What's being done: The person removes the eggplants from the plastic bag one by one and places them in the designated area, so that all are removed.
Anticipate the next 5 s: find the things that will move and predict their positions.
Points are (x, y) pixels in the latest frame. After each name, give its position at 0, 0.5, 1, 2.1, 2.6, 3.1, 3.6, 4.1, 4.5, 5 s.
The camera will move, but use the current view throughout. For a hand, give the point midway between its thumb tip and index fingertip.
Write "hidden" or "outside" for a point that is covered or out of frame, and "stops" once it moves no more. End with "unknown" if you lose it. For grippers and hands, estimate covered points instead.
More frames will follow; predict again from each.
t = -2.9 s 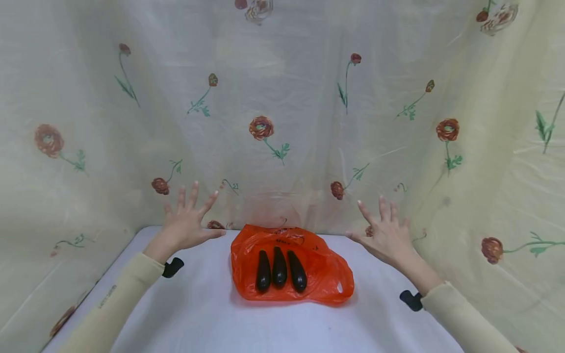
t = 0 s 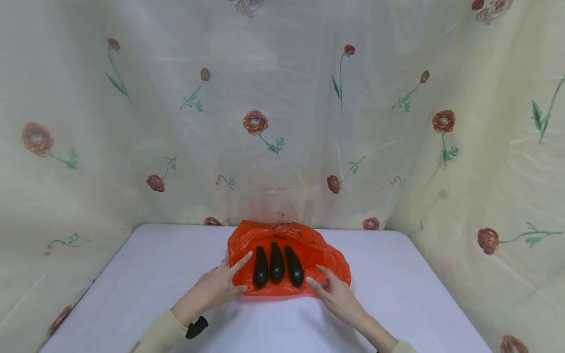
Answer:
left hand: (258, 264) (261, 256) (255, 253) (253, 264) (254, 265) (254, 268) stops
right hand: (316, 265) (317, 266) (317, 266) (318, 265) (314, 257) (309, 257) (303, 261) stops

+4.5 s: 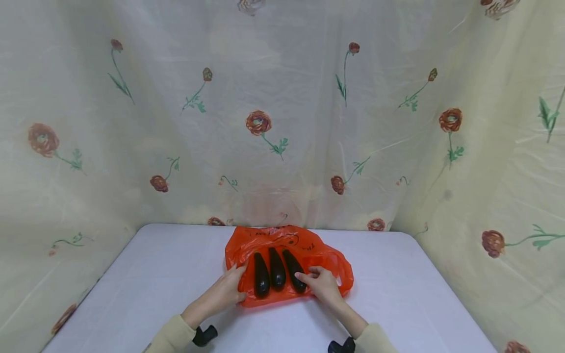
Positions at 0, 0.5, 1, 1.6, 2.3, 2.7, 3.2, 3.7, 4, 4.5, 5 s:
dark purple eggplant: (294, 270) (294, 270) (295, 270) (298, 271) (300, 273) (304, 276) (311, 281) (313, 285) (317, 286) (324, 285) (334, 280)
right hand: (308, 265) (306, 264) (304, 266) (308, 266) (310, 268) (314, 271) (321, 276) (324, 279) (328, 280) (336, 279) (347, 276)

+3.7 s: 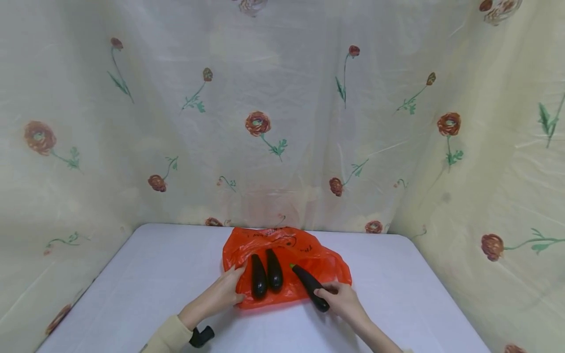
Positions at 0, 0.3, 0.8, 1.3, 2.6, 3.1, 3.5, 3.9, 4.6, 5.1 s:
dark purple eggplant: (311, 286) (314, 289) (320, 288) (331, 283) (352, 256) (359, 256) (361, 260) (361, 264) (359, 268) (357, 272)
right hand: (322, 281) (326, 282) (334, 281) (345, 278) (364, 255) (368, 254) (371, 257) (371, 261) (370, 265) (367, 269)

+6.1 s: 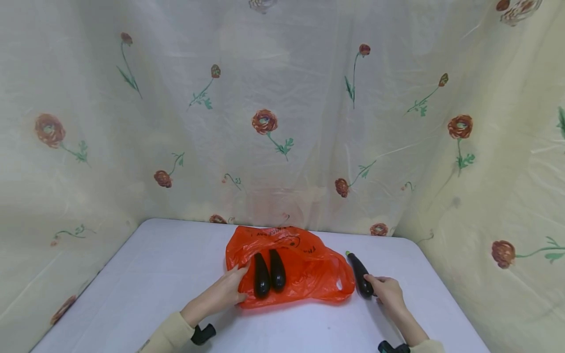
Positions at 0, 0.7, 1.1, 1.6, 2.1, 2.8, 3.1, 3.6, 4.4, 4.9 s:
right hand: (371, 272) (374, 267) (373, 260) (361, 250) (345, 243) (316, 248) (308, 250) (297, 257) (294, 264) (291, 268)

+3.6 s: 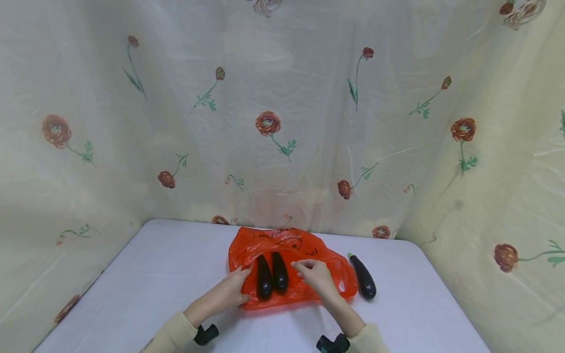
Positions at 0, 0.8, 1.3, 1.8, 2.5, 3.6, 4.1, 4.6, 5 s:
dark purple eggplant: (280, 273) (280, 273) (280, 273) (280, 272) (281, 274) (287, 277) (291, 281) (297, 282) (303, 282)
right hand: (299, 258) (296, 266) (293, 269) (289, 271) (289, 274) (296, 275) (301, 278) (308, 278) (315, 278)

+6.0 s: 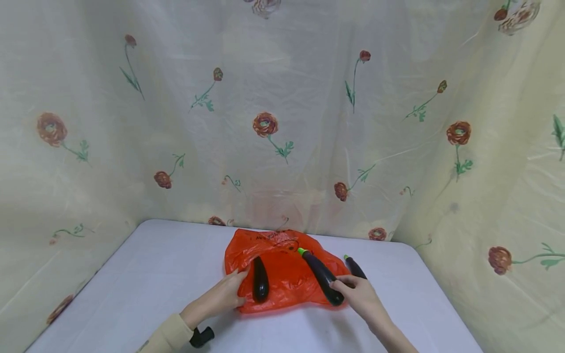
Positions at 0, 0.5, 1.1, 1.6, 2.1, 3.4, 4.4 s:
dark purple eggplant: (323, 277) (342, 269) (365, 264) (374, 266) (377, 271) (376, 280) (376, 280)
right hand: (334, 274) (352, 267) (372, 264) (381, 266) (384, 270) (384, 278) (384, 275)

